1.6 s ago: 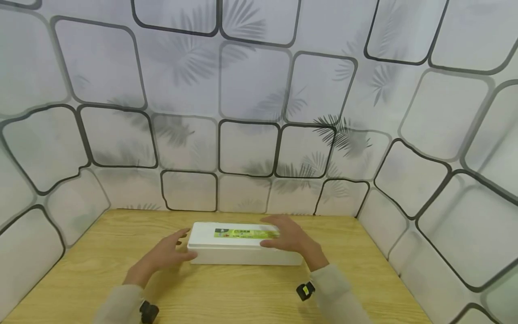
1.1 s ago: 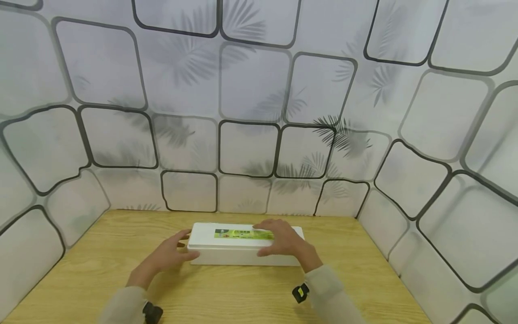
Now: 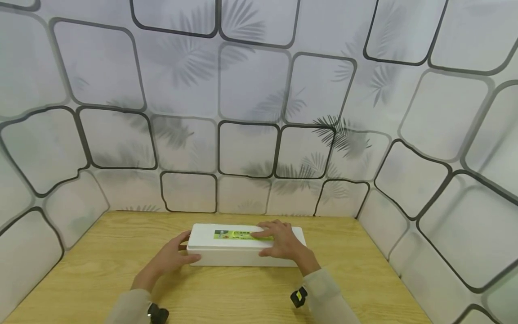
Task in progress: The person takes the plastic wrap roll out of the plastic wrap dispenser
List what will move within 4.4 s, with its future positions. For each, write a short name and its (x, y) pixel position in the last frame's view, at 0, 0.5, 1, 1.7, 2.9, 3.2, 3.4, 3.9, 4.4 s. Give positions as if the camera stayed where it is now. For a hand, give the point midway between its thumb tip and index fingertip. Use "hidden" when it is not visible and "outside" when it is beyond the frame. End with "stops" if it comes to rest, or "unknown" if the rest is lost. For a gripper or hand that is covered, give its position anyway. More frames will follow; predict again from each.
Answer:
white dispenser lid with green label: (247, 237) (247, 237) (246, 236) (246, 234) (256, 232) (263, 233) (266, 234) (272, 232) (276, 230)
right hand: (255, 243) (254, 244) (254, 243) (254, 241) (265, 240) (271, 243) (274, 244) (279, 240) (282, 239)

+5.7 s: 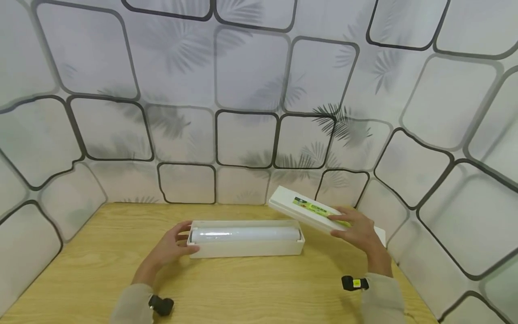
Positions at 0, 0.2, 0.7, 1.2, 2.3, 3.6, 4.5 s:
white dispenser lid with green label: (325, 215) (334, 218) (342, 222) (348, 227) (347, 236) (346, 236) (342, 235)
right hand: (329, 224) (335, 225) (343, 230) (348, 234) (346, 242) (345, 243) (338, 238)

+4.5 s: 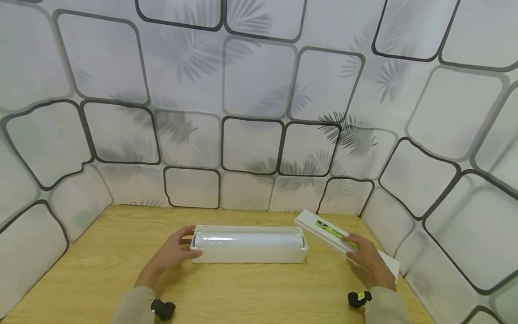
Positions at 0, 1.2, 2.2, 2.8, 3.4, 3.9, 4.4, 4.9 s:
plastic wrap roll: (248, 240) (248, 240) (248, 240) (247, 239) (245, 235) (246, 230) (250, 229) (262, 231)
right hand: (342, 246) (272, 234) (256, 240) (254, 238) (254, 233) (255, 228) (260, 227) (274, 230)

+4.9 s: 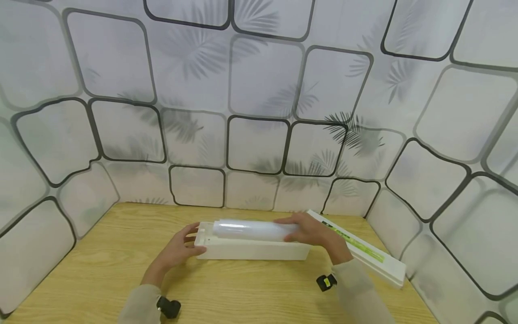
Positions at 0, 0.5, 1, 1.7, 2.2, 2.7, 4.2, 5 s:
plastic wrap roll: (266, 231) (282, 236) (297, 244) (306, 256) (314, 259) (319, 266) (325, 270) (325, 271)
right hand: (279, 230) (295, 236) (310, 245) (319, 254) (325, 257) (331, 263) (336, 268) (334, 267)

